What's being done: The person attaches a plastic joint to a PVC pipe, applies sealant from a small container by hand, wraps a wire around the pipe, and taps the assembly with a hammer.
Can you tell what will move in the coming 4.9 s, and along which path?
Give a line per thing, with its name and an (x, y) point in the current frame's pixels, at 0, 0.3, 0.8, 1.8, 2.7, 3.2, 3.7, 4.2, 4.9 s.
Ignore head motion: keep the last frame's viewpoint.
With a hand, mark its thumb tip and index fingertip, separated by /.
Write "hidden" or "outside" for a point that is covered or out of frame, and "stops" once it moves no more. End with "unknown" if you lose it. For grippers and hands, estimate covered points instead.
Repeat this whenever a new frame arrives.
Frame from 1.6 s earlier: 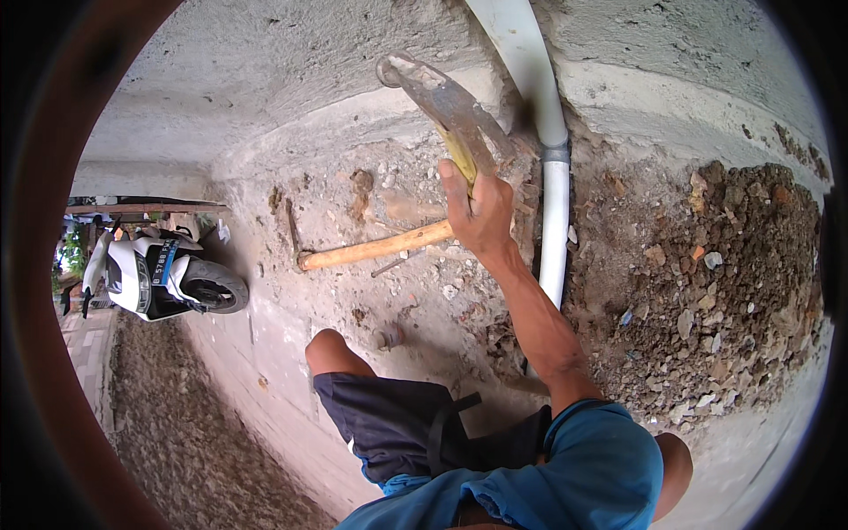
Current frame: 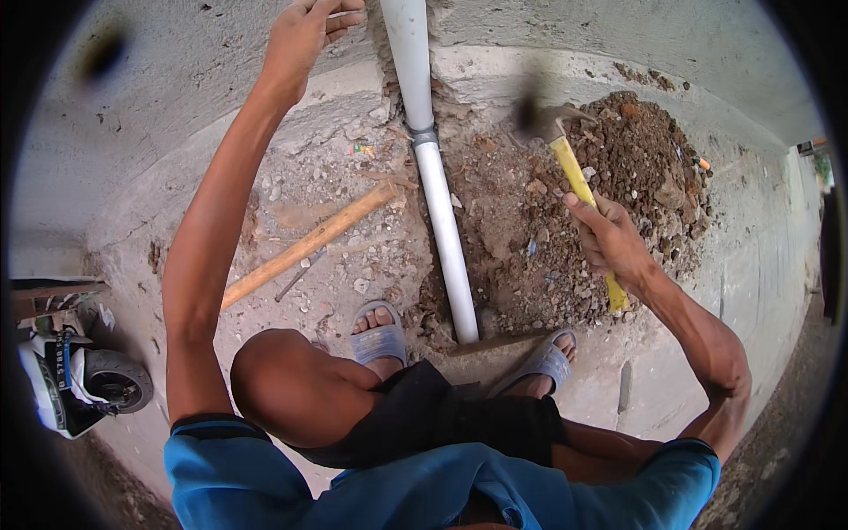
yellow-handled claw hammer: (580, 192) (588, 313) (672, 347) (657, 341) (477, 339) (288, 287) (323, 237) (276, 282) (221, 343)
pick with long wooden handle: (302, 249) (302, 249) (287, 210) (228, 289) (228, 289) (228, 289) (407, 149) (387, 174) (300, 352)
small sealant container: (314, 355) (314, 355) (314, 355) (314, 355) (314, 355) (314, 355) (317, 385) (357, 488) outside
left hand: outside (394, 208)/(389, 173) (347, 164)/(344, 132) (398, 359)/(404, 346) (408, 356)/(409, 341) (333, 364)/(292, 372) (332, 375)/(314, 385) (369, 481)/(355, 486) outside
right hand: (573, 202)/(584, 226) (582, 318)/(588, 341) (671, 346)/(657, 361) (664, 338)/(649, 351) (487, 362)/(500, 352) (300, 280)/(298, 275) (279, 272)/(274, 265) (270, 260)/(252, 245) (224, 358)/(240, 347)

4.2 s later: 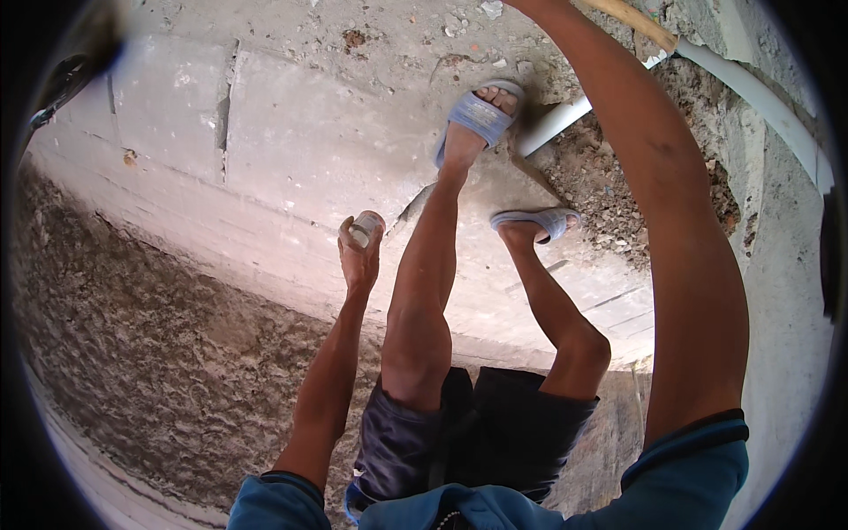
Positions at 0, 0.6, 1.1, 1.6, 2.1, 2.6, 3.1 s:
yellow-handled claw hammer: (510, 29) (385, 47) (549, 384) (611, 403) (656, 358) (680, 315) (671, 275)
pick with long wooden handle: (612, 9) (386, 56) (487, 303) (578, 371) (630, 332) (658, 291) (668, 268)
small sealant container: (364, 229) (340, 293) (302, 310) (521, 353) (666, 328) (707, 287) (702, 275)
thin metal chisel: hidden hidden hidden (625, 399) (663, 359) (684, 317) hidden
left hand: (381, 227)/(349, 219) (354, 291)/(325, 279) (312, 308)/(276, 288) (516, 347)/(516, 331) (655, 325)/(673, 312) (701, 282)/(713, 276) (691, 272)/(703, 263)
right hand: outside (398, 82)/(404, 62) (538, 414)/(543, 388) (612, 402)/(607, 398) (662, 355)/(660, 350) (686, 312)/(683, 308) (678, 274)/(672, 267)

